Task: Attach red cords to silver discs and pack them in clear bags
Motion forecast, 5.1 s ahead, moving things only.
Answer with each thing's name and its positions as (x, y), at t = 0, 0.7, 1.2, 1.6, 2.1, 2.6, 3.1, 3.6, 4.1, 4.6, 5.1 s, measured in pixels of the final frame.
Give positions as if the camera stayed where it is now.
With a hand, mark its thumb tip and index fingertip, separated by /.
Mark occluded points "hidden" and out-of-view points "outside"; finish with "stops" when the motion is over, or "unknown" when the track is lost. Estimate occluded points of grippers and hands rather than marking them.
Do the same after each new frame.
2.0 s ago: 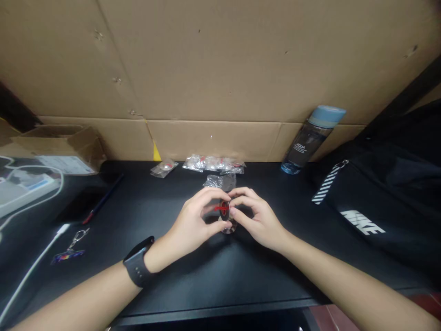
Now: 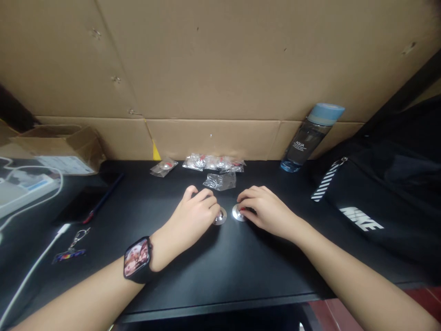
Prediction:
silver disc with red cord: (238, 212) (229, 208) (230, 206) (230, 207) (250, 182) (247, 187) (247, 198) (243, 202) (239, 205) (233, 205) (230, 206)
silver disc with red cord: (220, 216) (226, 208) (228, 206) (228, 207) (249, 182) (247, 187) (246, 198) (243, 204) (239, 206) (233, 206) (230, 207)
clear plastic bag: (220, 181) (220, 181) (220, 181) (220, 181) (223, 182) (228, 197) (227, 201) (227, 203) (226, 204) (220, 198) (215, 194)
left hand: (220, 211)/(218, 216) (226, 203)/(226, 209) (225, 204)/(225, 209) (225, 203)/(226, 207) (215, 200)/(219, 181) (217, 213)/(224, 204) (216, 215)/(223, 209) (216, 214)/(223, 209) (214, 212)/(218, 207) (222, 216)/(227, 209) (218, 228)/(228, 214)
right hand: (241, 210)/(240, 214) (235, 212)/(233, 212) (236, 208)/(230, 198) (230, 225)/(226, 200) (248, 190)/(246, 174) (247, 195)/(244, 183) (243, 206)/(240, 194) (239, 212)/(236, 199) (243, 213)/(234, 202) (238, 211)/(235, 196) (237, 208)/(236, 203)

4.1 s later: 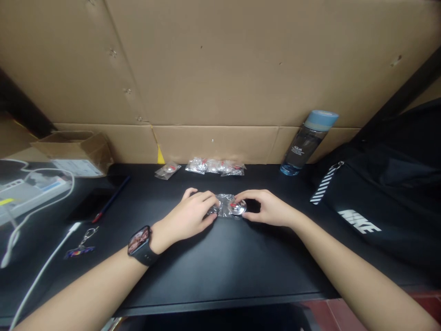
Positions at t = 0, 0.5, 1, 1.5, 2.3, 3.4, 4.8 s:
silver disc with red cord: (238, 207) (233, 207) (230, 208) (227, 208) (223, 204) (215, 204) (219, 214)
silver disc with red cord: (238, 208) (233, 207) (230, 208) (228, 210) (223, 205) (215, 205) (219, 215)
clear plastic bag: (226, 206) (221, 199) (216, 195) (215, 195) (209, 197) (207, 206) (209, 230)
left hand: (215, 213)/(219, 209) (223, 217)/(228, 211) (219, 229)/(228, 215) (207, 220)/(227, 218) (209, 226)/(226, 222) (220, 244)/(236, 224) (217, 201)/(216, 204)
right hand: (243, 215)/(234, 204) (238, 213)/(235, 198) (237, 210)/(236, 205) (235, 210)/(233, 198) (230, 209)/(230, 206) (235, 213)/(220, 204) (230, 213)/(223, 200)

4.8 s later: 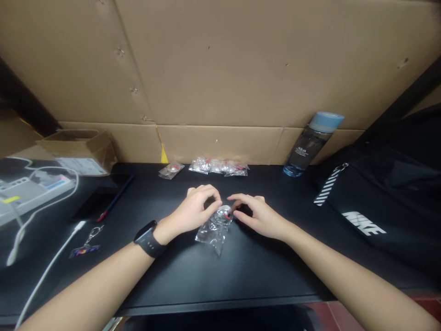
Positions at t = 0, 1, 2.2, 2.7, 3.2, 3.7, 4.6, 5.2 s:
clear plastic bag: (214, 230) (217, 221) (221, 218) (220, 208) (233, 208) (230, 205) (228, 209) (230, 217)
left hand: (222, 202)/(220, 205) (224, 194)/(223, 199) (228, 198)/(226, 201) (222, 190)/(220, 194) (221, 190)/(219, 194) (221, 189)/(216, 192) (222, 205)/(220, 186) (218, 207)/(225, 211)
right hand: (235, 213)/(228, 201) (233, 209)/(231, 209) (236, 213)/(233, 206) (236, 211)/(236, 212) (249, 199)/(250, 204) (243, 198)/(246, 205) (239, 207)/(238, 191) (239, 208)/(236, 213)

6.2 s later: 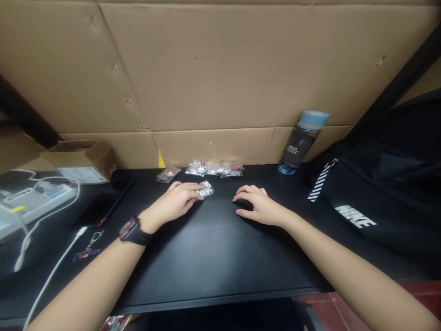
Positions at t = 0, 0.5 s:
silver disc with red cord: (205, 190) (181, 182)
silver disc with red cord: (205, 190) (181, 182)
clear plastic bag: (205, 190) (181, 182)
left hand: (195, 199)/(204, 201) (204, 216)/(212, 201)

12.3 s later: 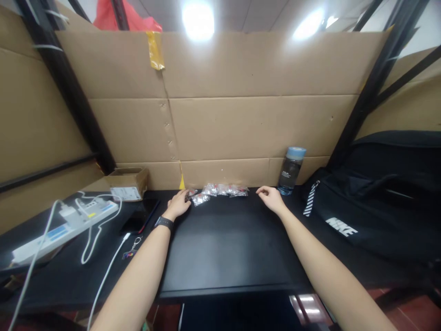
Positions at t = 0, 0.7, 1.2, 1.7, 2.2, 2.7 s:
packet of silver discs with red cord: (191, 193) (190, 194) (187, 191) (216, 196) (232, 209) (230, 213)
left hand: (188, 202)/(190, 190) (187, 200)/(187, 192) (185, 192)/(187, 189) (210, 192)/(211, 188) (224, 202)/(224, 190) (203, 210)/(203, 204)
right hand: (261, 195)/(257, 195) (254, 198)/(249, 199) (250, 201)/(245, 202) (239, 207)/(235, 196) (233, 221)/(225, 204) (235, 223)/(228, 209)

